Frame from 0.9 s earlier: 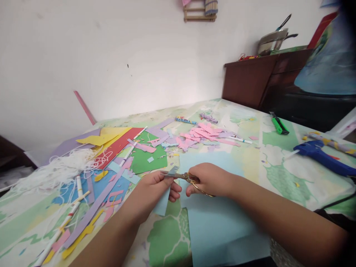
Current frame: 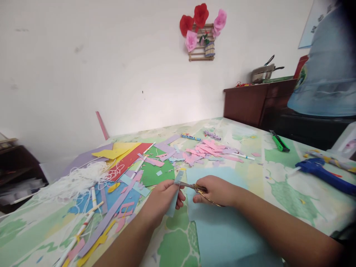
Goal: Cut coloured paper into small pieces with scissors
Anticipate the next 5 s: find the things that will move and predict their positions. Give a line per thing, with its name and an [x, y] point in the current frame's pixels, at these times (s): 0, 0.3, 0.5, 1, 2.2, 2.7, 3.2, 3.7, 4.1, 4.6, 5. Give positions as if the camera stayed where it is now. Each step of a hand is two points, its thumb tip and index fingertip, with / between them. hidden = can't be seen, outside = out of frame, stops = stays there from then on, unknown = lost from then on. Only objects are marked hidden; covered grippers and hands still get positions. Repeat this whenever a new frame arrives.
small light blue paper strip: [174, 196] [173, 193] [173, 193] [172, 193] [174, 190] [174, 186] [172, 185] [176, 187] stops
left hand: [180, 185]/[184, 188] [179, 184]/[182, 189] [178, 182]/[182, 189] [176, 181]/[178, 192] [179, 183]/[181, 190] [178, 181]/[180, 187] [174, 178]/[177, 188] [178, 181]/[182, 192] stops

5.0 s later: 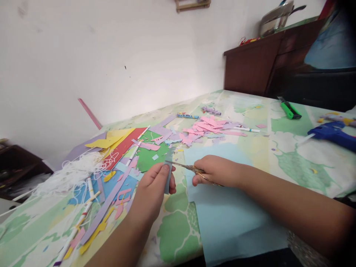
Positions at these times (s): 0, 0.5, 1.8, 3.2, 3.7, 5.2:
gold-handled scissors: [195, 170] [194, 168] [195, 170] [195, 169] [195, 171] [209, 140]
small light blue paper strip: [168, 171] [168, 170] [169, 174] [164, 173] [168, 174] [185, 175]
left hand: [168, 166]/[175, 175] [169, 166]/[175, 171] [169, 166]/[175, 176] [164, 165]/[170, 173] [169, 167]/[174, 179] [185, 173]/[187, 182]
right hand: [191, 184]/[203, 181] [191, 184]/[203, 180] [192, 184]/[202, 181] [193, 183]/[204, 177] [192, 184]/[205, 179] [213, 139]/[198, 159]

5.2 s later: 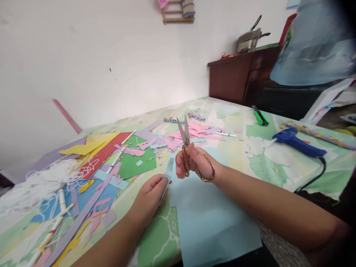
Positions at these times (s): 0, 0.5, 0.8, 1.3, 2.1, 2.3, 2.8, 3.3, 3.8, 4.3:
gold-handled scissors: [187, 146] [179, 166] [177, 172] [175, 176] [175, 177] [175, 178] [175, 178] [176, 179] [174, 177] [177, 179]
small light blue paper strip: [167, 180] [140, 168] [144, 168] [150, 166] [150, 167] [151, 169] [150, 171] [152, 170] [149, 170] [153, 173]
left hand: [167, 179]/[169, 187] [143, 167]/[145, 176] [145, 168]/[148, 176] [150, 171]/[152, 181] [147, 174]/[149, 187] [147, 175]/[148, 188] [147, 176]/[147, 188] [149, 175]/[152, 185] [147, 173]/[149, 184] [149, 177]/[149, 190]
right hand: [191, 146]/[178, 164] [171, 178]/[188, 174] [172, 182]/[188, 181] [169, 189]/[186, 186] [168, 190]/[184, 188] [168, 192]/[184, 188] [168, 192]/[183, 190] [170, 193]/[184, 187] [169, 190]/[183, 186] [172, 196]/[186, 187]

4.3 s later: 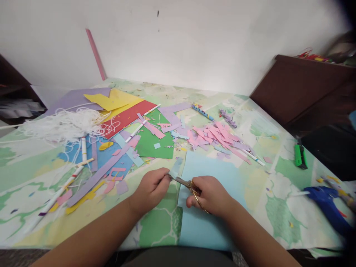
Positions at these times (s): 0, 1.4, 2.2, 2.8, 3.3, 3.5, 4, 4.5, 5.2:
small light blue paper strip: [174, 174] [166, 167] [168, 169] [171, 174] [173, 175] [172, 174] [168, 174] [171, 174] [171, 178]
left hand: [169, 177]/[166, 189] [166, 165]/[166, 180] [169, 170]/[167, 184] [174, 171]/[173, 182] [175, 170]/[174, 182] [174, 171]/[171, 184] [171, 168]/[169, 180] [174, 171]/[174, 178] [174, 172]/[174, 180]
right hand: [183, 202]/[196, 195] [183, 193]/[196, 191] [184, 193]/[198, 192] [184, 194]/[197, 192] [185, 192]/[199, 192] [185, 192]/[199, 193] [186, 193]/[200, 191] [185, 197]/[199, 192] [186, 197]/[199, 193]

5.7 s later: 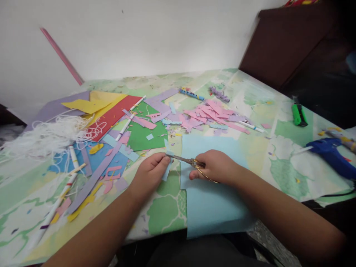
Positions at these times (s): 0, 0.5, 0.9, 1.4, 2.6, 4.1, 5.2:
small light blue paper strip: [167, 165] [168, 168] [165, 163] [168, 165] [173, 166] [177, 169] [176, 164]
left hand: [170, 158]/[171, 167] [172, 159]/[172, 168] [168, 157]/[171, 166] [171, 158]/[173, 162] [177, 160]/[178, 166] [181, 166]/[182, 171] [181, 158]/[180, 166]
right hand: [188, 177]/[202, 171] [189, 177]/[204, 171] [191, 177]/[205, 171] [191, 177]/[203, 169] [190, 178]/[200, 171] [187, 189]/[198, 173] [187, 181]/[198, 173]

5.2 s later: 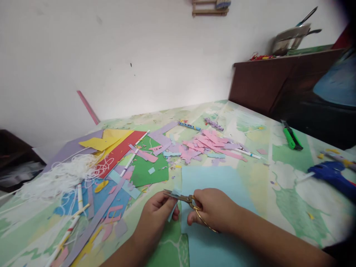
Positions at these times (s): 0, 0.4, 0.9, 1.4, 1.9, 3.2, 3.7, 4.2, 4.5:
gold-handled scissors: [191, 201] [192, 199] [201, 209] [190, 225] [199, 250] [273, 232] [286, 229] [301, 226] [251, 259]
small light blue paper strip: [174, 202] [174, 204] [159, 196] [167, 233] outside [128, 226] [108, 227] [86, 228] [147, 230]
left hand: [178, 195]/[178, 203] [178, 195]/[178, 203] [160, 189]/[164, 194] [167, 226]/[168, 234] [180, 251]/[181, 261] [124, 245]/[119, 241] unknown
right hand: [186, 221]/[198, 210] [189, 217]/[201, 206] [204, 242]/[207, 215] [186, 266]/[194, 231] outside/[206, 260] outside/[261, 212] unknown

